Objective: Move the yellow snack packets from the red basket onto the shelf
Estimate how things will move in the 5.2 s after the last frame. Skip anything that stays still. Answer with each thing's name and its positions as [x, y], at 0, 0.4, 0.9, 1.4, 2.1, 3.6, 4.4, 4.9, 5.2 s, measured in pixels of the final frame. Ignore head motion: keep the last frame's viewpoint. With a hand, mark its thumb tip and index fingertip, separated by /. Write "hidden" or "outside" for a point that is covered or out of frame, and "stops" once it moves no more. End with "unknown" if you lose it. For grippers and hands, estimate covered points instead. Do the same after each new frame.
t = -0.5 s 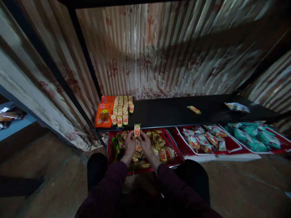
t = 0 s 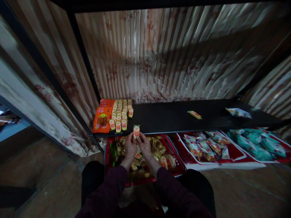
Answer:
yellow snack packet with red label: [136, 132] [136, 125] [135, 117] [132, 115] stops
left hand: [133, 141]/[135, 134] [134, 134]/[134, 127] [134, 129]/[135, 121] [135, 126]/[135, 119] [135, 126]/[135, 120] [134, 127]/[134, 118] [136, 124]/[133, 117] stops
right hand: [138, 137]/[137, 133] [137, 130]/[137, 126] [136, 123]/[137, 120] [135, 120]/[135, 117] [135, 121]/[134, 119] [135, 112]/[133, 111] [135, 113]/[134, 113] stops

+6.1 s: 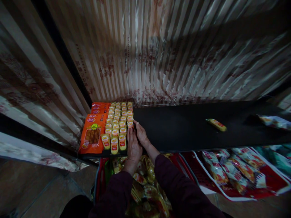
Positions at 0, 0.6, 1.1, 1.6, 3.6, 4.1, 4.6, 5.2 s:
yellow snack packet with red label: hidden hidden hidden hidden hidden hidden [138, 179] [136, 173]
left hand: [139, 139]/[136, 129] [137, 139]/[136, 130] [140, 140]/[138, 131] [144, 157]/[143, 145] unknown
right hand: [138, 123]/[133, 121] [137, 123]/[133, 121] [141, 126]/[136, 125] [141, 143]/[136, 140] [145, 193]/[139, 182] [141, 183]/[138, 181] [142, 181]/[138, 173] [138, 180]/[136, 170]

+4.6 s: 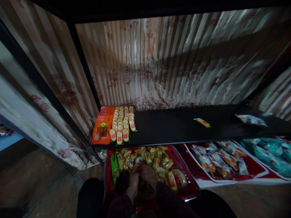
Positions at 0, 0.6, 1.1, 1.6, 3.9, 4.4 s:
yellow snack packet with red label: [139, 168] [137, 161] [138, 162] [136, 161] stops
left hand: [140, 176]/[141, 167] [137, 167]/[137, 162] [138, 166]/[138, 160] [135, 166]/[135, 158] unknown
right hand: [142, 170]/[139, 165] [139, 167]/[137, 160] [141, 162]/[140, 158] [140, 164]/[139, 157] [140, 168]/[138, 162] [140, 168]/[137, 162]

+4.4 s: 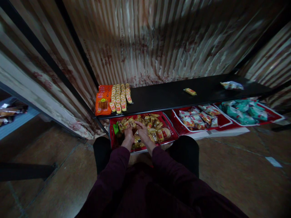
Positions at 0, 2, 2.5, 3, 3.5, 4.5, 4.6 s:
yellow snack packet with red label: [132, 124] [136, 123] [135, 120] [135, 118] [134, 113] [133, 103] [133, 102]
left hand: [133, 126]/[131, 124] [136, 129]/[135, 123] [135, 127]/[134, 121] [134, 124]/[134, 120] [133, 120]/[134, 115] [132, 113]/[132, 106] [132, 112]/[133, 106]

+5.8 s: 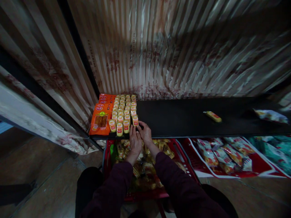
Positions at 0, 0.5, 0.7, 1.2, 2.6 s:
left hand: [136, 132]/[136, 126] [138, 136]/[137, 125] [138, 136]/[137, 125] [140, 132]/[137, 124] [138, 138]/[137, 126]
right hand: [138, 126]/[138, 122] [140, 122]/[139, 119] [139, 120]/[138, 117] [137, 119]/[137, 117] [139, 123]/[140, 121]

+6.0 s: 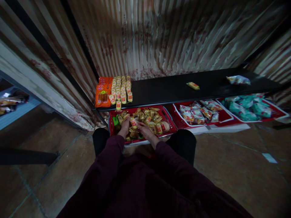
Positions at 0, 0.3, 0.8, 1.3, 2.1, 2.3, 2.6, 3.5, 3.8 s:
left hand: [131, 117]/[131, 119] [132, 115]/[132, 118] [130, 116]/[131, 117] [131, 116]/[131, 117] [134, 120]/[133, 119] [135, 120]/[134, 119] [136, 120]/[134, 118] [132, 120]/[131, 120] [132, 119]/[132, 120]

